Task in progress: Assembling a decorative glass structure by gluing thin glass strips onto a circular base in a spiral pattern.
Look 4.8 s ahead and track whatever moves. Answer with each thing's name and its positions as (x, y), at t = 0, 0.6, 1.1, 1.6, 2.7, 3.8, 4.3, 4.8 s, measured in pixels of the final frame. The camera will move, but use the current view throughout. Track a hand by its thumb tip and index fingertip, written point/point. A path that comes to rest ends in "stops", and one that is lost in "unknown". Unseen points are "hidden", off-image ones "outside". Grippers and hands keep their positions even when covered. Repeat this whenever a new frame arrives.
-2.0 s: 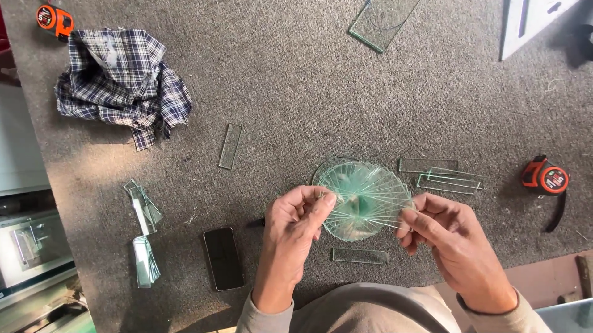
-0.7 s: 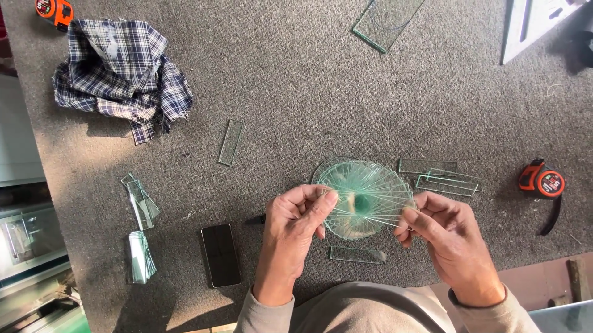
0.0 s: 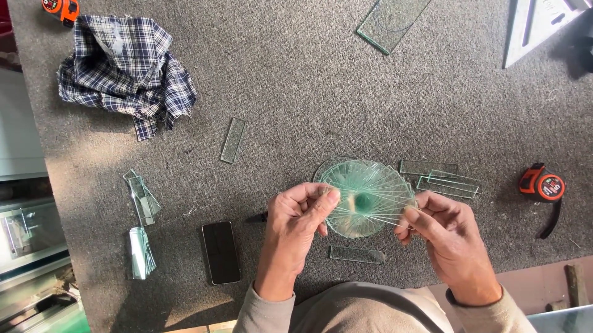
spiral glass structure: (361, 198) (361, 198) (361, 198) (361, 198) (361, 198) (357, 190) (393, 183) (352, 195)
left hand: (336, 197)/(339, 197) (335, 196)/(339, 196) (324, 195)/(336, 185) (321, 193)/(337, 185) (326, 194)/(338, 187) (346, 220)/(324, 161) outside (417, 251)/(397, 192)
right hand: (407, 211)/(408, 217) (405, 210)/(405, 219) (428, 218)/(418, 219) (425, 218)/(415, 227) (416, 218)/(410, 229) (379, 216)/(375, 190) (409, 196)/(402, 170) (372, 191)/(354, 180)

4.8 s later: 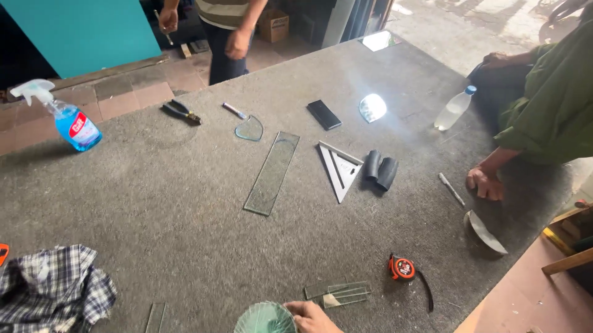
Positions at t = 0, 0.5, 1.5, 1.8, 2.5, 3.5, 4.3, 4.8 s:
spiral glass structure: (266, 323) outside outside stops
left hand: outside/(297, 305) outside outside outside outside outside outside outside
right hand: (288, 315)/(275, 311) (277, 322)/(266, 319) outside outside outside (300, 322)/outside (300, 318)/(305, 332) outside

